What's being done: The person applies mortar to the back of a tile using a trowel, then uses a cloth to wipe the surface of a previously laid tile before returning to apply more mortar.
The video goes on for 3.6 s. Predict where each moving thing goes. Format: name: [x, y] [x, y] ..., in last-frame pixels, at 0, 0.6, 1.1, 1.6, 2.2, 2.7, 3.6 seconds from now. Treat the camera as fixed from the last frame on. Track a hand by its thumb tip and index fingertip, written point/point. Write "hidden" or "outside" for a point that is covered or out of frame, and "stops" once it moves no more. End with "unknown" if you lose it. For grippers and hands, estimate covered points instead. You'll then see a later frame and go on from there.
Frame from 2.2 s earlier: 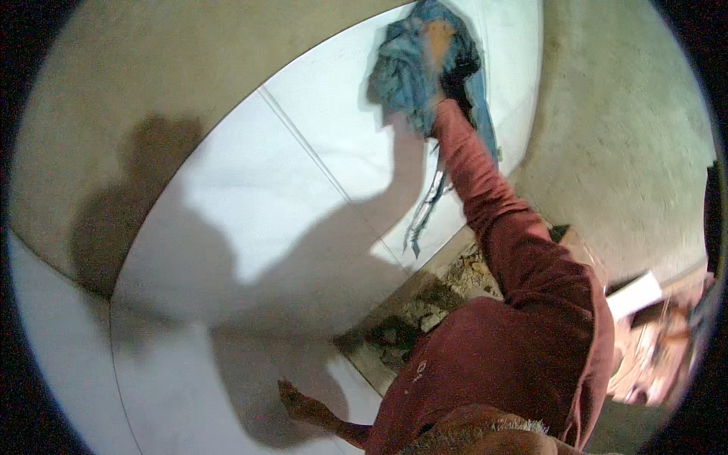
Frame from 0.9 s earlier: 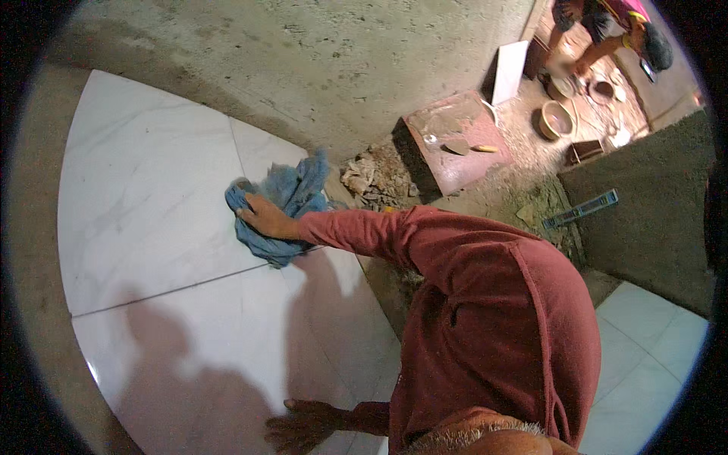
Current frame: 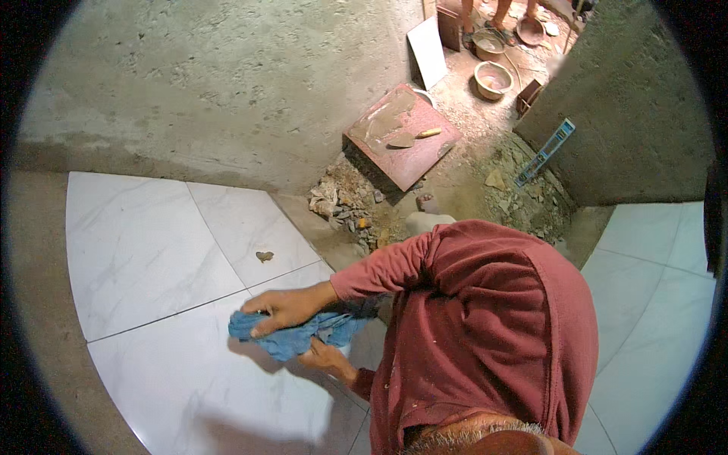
blue cloth: [291, 331] [407, 120] [441, 168] [454, 131] [457, 154] [491, 196] [502, 195]
left hand: [330, 328]/[282, 339] [427, 231]/[406, 213] [431, 143]/[428, 141] [442, 98]/[454, 101] [467, 151]/[471, 139] [346, 241]/[346, 228] [370, 193]/[368, 188]
right hand: [255, 339]/[249, 329] [419, 42]/[398, 44] [442, 117]/[435, 117] [501, 105]/[464, 127] [454, 125]/[451, 118] [510, 179]/[520, 171] [515, 212]/[517, 220]

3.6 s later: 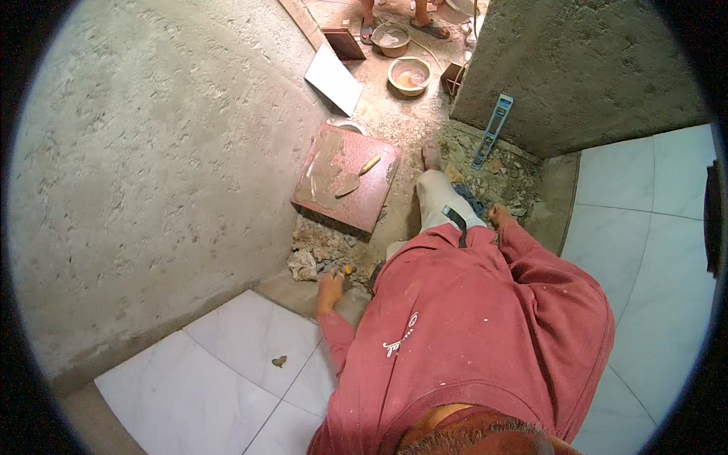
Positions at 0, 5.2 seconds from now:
right hand: [486, 211]/[491, 217] [464, 191]/[465, 196]

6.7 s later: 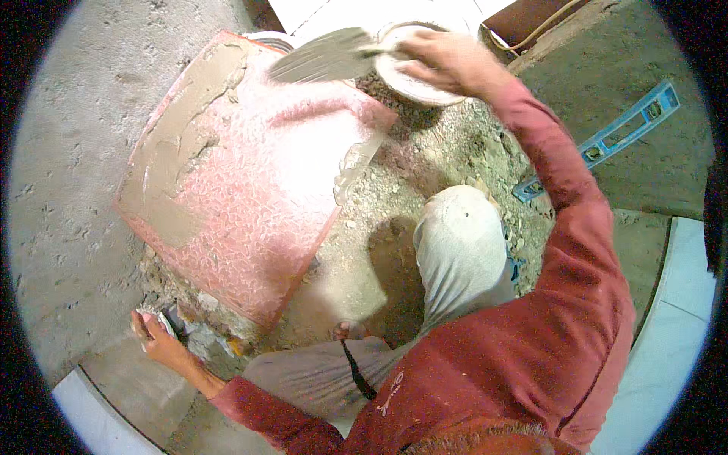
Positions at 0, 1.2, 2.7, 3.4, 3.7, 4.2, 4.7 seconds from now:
trowel with yellow handle: [339, 56] [447, 21] [460, 58] [464, 65] [451, 81] [327, 51] [296, 70]
left hand: [144, 318]/[135, 311] [162, 324]/[155, 315] [207, 304]/[199, 299] [213, 300]/[228, 296] [226, 297]/[245, 293] [236, 290]/[236, 284] [249, 303]/[239, 296]
right hand: [403, 71]/[401, 54] [471, 33]/[475, 25] [481, 46]/[475, 43] [474, 62]/[478, 53] [489, 72]/[496, 79] [376, 81]/[367, 61] [331, 63]/[334, 72]

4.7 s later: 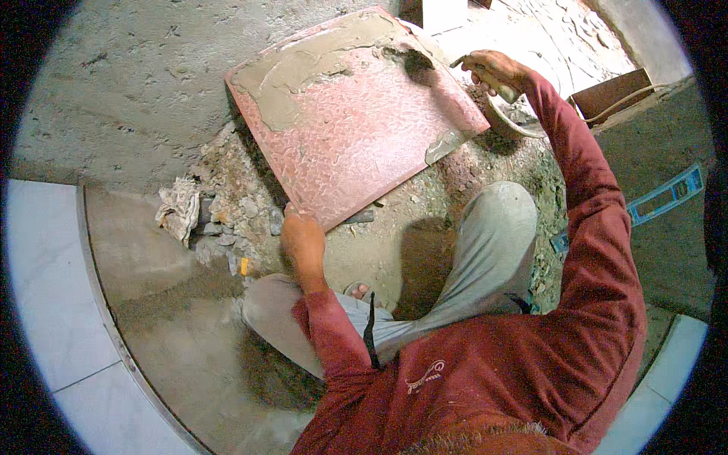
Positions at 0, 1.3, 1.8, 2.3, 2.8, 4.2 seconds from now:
trowel with yellow handle: [438, 57] [369, 88] [363, 116] [276, 76] [361, 117] [528, 118]
large pink-backed tile: [353, 111] [346, 118] [348, 114] [333, 121] [352, 111] [360, 115]
left hand: [302, 212]/[292, 205] [299, 208]/[290, 199] [304, 208]/[294, 201] [303, 207]/[295, 202] [301, 208]/[297, 202] [283, 206]/[275, 209]
right hand: [464, 64]/[461, 73] [399, 86]/[397, 101] [413, 106]/[402, 88] [304, 67]/[306, 61] [400, 118]/[396, 108] [544, 118]/[544, 119]

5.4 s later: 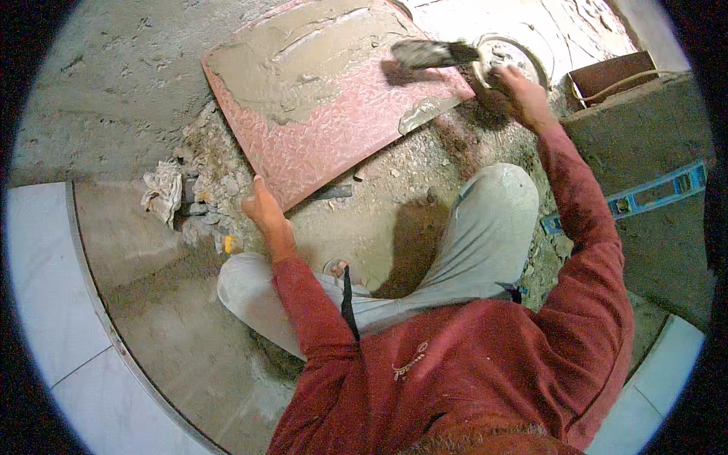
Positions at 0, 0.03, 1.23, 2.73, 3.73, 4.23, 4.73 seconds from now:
trowel with yellow handle: [444, 53] [441, 58] [376, 89] [316, 125] [328, 114] [300, 104] [296, 93]
large pink-backed tile: [330, 91] [337, 88] [314, 98] [303, 98] [299, 96] stops
left hand: [254, 178]/[260, 185] [256, 177]/[263, 183] [247, 193]/[273, 154] [250, 194]/[271, 153] stops
right hand: [496, 92]/[498, 69] [489, 90]/[490, 68] [409, 109]/[408, 103] [352, 105]/[377, 112] [378, 92]/[377, 77] [313, 75]/[348, 75] [320, 59]/[340, 60]

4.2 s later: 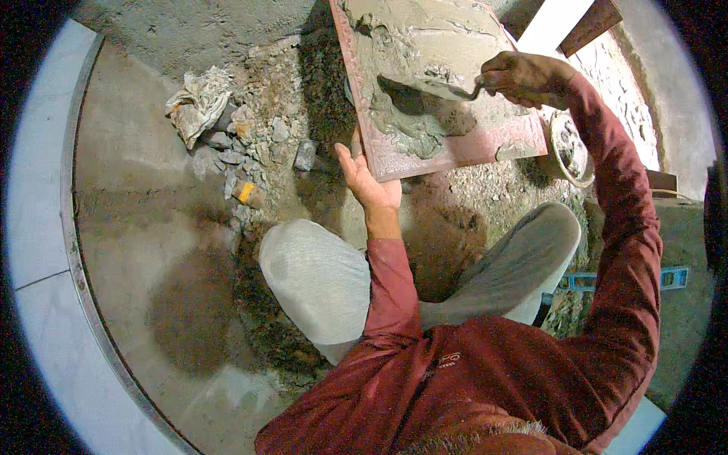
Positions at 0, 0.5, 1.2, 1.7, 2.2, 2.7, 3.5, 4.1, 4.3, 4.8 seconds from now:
trowel with yellow handle: [438, 88] [432, 74] [392, 30] [435, 40] [445, 76] [450, 134] [486, 148] [455, 106] [440, 55] [456, 48]
right hand: [474, 72]/[494, 90] [477, 62]/[487, 72] [435, 33]/[439, 26] [472, 39]/[483, 54] [487, 76]/[494, 91] [499, 145]/[501, 151] [535, 160]/[540, 147] [497, 122]/[498, 122] [477, 77]/[480, 66] [463, 47]/[461, 67]

